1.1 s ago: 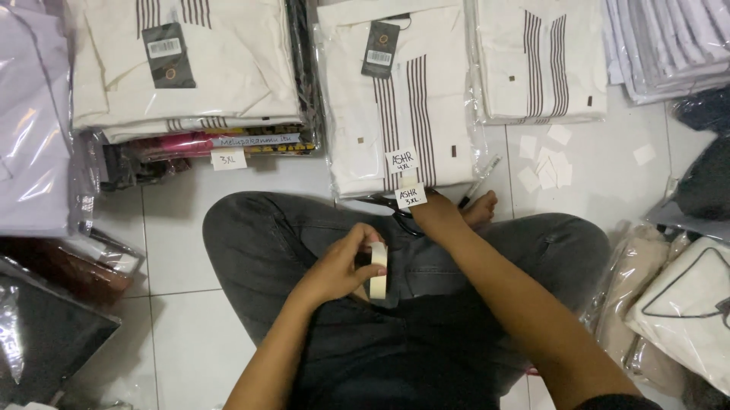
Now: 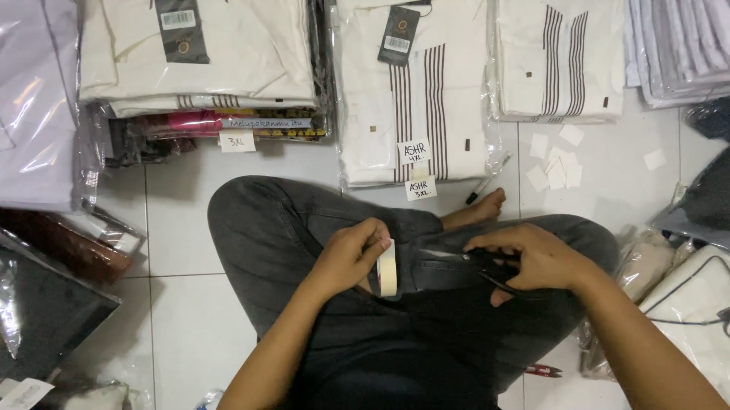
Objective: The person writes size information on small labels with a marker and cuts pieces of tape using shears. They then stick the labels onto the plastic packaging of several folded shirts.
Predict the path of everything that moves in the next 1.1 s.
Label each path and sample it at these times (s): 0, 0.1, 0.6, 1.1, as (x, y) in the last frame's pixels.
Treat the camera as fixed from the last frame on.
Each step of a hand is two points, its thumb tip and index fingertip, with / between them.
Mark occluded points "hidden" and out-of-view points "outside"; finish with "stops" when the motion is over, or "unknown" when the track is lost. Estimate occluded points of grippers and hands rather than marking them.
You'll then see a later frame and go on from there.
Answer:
black shears: (477, 261) (467, 260) (439, 256) (437, 255)
right hand: (489, 308)/(470, 242) (483, 307)/(460, 240) (456, 283)/(432, 237) (457, 274)/(434, 238)

